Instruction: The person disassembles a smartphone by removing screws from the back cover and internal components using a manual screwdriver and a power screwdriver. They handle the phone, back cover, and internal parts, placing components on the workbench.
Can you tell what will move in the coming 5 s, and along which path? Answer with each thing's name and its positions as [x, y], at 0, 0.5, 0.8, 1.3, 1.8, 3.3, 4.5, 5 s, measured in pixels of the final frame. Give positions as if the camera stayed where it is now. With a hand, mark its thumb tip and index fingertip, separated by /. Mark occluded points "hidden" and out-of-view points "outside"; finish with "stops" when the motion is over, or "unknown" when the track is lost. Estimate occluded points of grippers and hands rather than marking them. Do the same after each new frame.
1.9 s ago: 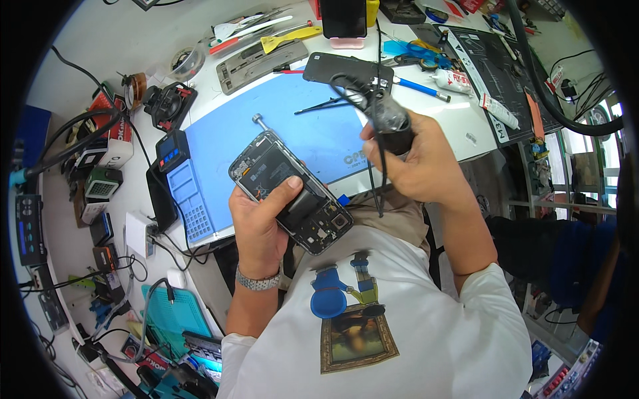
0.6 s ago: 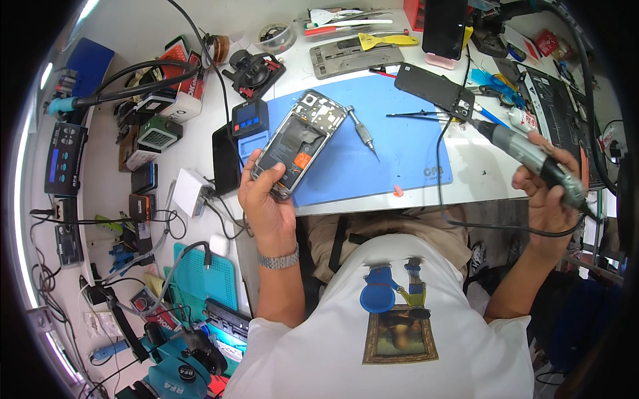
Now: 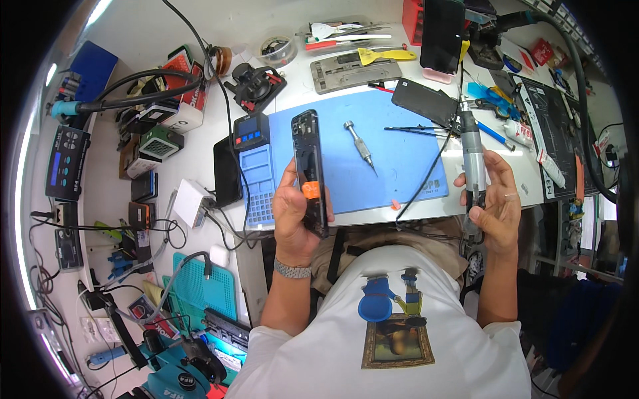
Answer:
black smartphone with exposed internals: [310, 173] [300, 174] [308, 178] [323, 184] [360, 198] [398, 156] stops
gray corded rotary power tool: [473, 166] [459, 168] [464, 167] [440, 171] [466, 183] stops
left hand: [297, 199]/[310, 152] [262, 183]/[341, 150] [269, 180]/[351, 152] [281, 185]/[369, 166] [314, 188]/[399, 192] [359, 131]/[375, 128] [366, 128]/[375, 127] [349, 128]/[373, 126]
right hand: [475, 208]/[487, 149] [451, 185]/[457, 153] [476, 173]/[460, 149] [441, 193]/[445, 153] [412, 170]/[414, 142] [395, 123]/[390, 127] [385, 126]/[386, 127] [388, 123]/[386, 123]

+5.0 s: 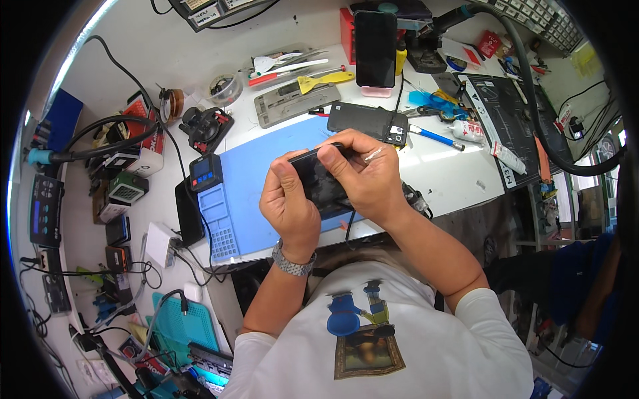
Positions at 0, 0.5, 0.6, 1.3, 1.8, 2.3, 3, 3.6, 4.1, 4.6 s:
black smartphone with exposed internals: [323, 183] [326, 184] [326, 184] [327, 186] [337, 181] [255, 204] [287, 198] stops
gray corded rotary power tool: [408, 195] [408, 195] [408, 195] [408, 195] [408, 195] [408, 195] [423, 174] [433, 177] [467, 173] [431, 189]
black phone back cover: [367, 123] [367, 123] [367, 123] [367, 123] [367, 123] [367, 123] [367, 123] [366, 117] [357, 100] [351, 110]
left hand: [283, 164]/[307, 157] [286, 161]/[306, 155] [287, 161]/[305, 155] [290, 163]/[303, 155] [307, 163]/[302, 151] [235, 163]/[224, 161] [281, 147]/[263, 123] [342, 125]/[353, 97] [344, 93]/[337, 97] [337, 112]/[314, 93]
right hand: [319, 153]/[319, 151] [320, 151]/[316, 149] [321, 151]/[317, 149] [320, 153]/[317, 149] [319, 160]/[315, 155] [384, 147]/[393, 132] [404, 167]/[392, 170] [410, 167]/[393, 150] [449, 184]/[442, 159] [418, 217]/[424, 186]

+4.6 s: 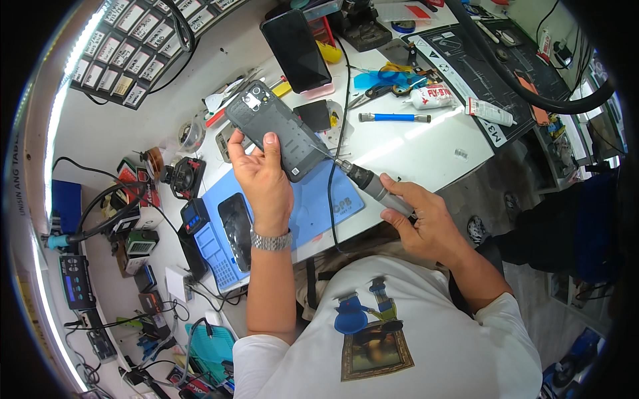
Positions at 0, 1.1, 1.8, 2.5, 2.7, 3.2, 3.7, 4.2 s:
gray corded rotary power tool: [376, 188] [374, 182] [374, 184] [368, 198] [360, 200] [359, 198] [363, 191] [364, 192]
black phone back cover: [277, 132] [279, 157] [275, 162] [264, 164] [262, 161] [261, 164] [267, 158] [279, 172]
left hand: [272, 134]/[250, 123] [287, 158]/[264, 153] [282, 163]/[260, 158] [263, 162]/[269, 156] [262, 159]/[281, 154] [260, 161]/[275, 151] [266, 156]/[260, 151] [282, 173]/[278, 151]
right hand: [388, 212]/[385, 178] [385, 203]/[384, 171] [383, 204]/[382, 172] [380, 216]/[376, 185] [374, 219]/[368, 187] [374, 217]/[369, 186] [380, 212]/[375, 180] [382, 211]/[373, 183]

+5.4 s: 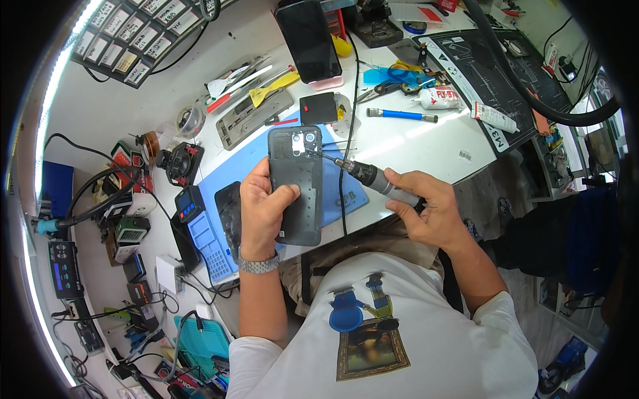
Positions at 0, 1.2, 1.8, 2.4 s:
black phone back cover: [297, 185] [305, 209] [311, 213] [311, 210]
left hand: [293, 187]/[298, 158] [301, 213]/[310, 181] [306, 219]/[318, 190] [310, 216]/[321, 194]
right hand: [394, 203]/[389, 174] [406, 200]/[397, 171] [405, 202]/[394, 174] [398, 209]/[386, 182]

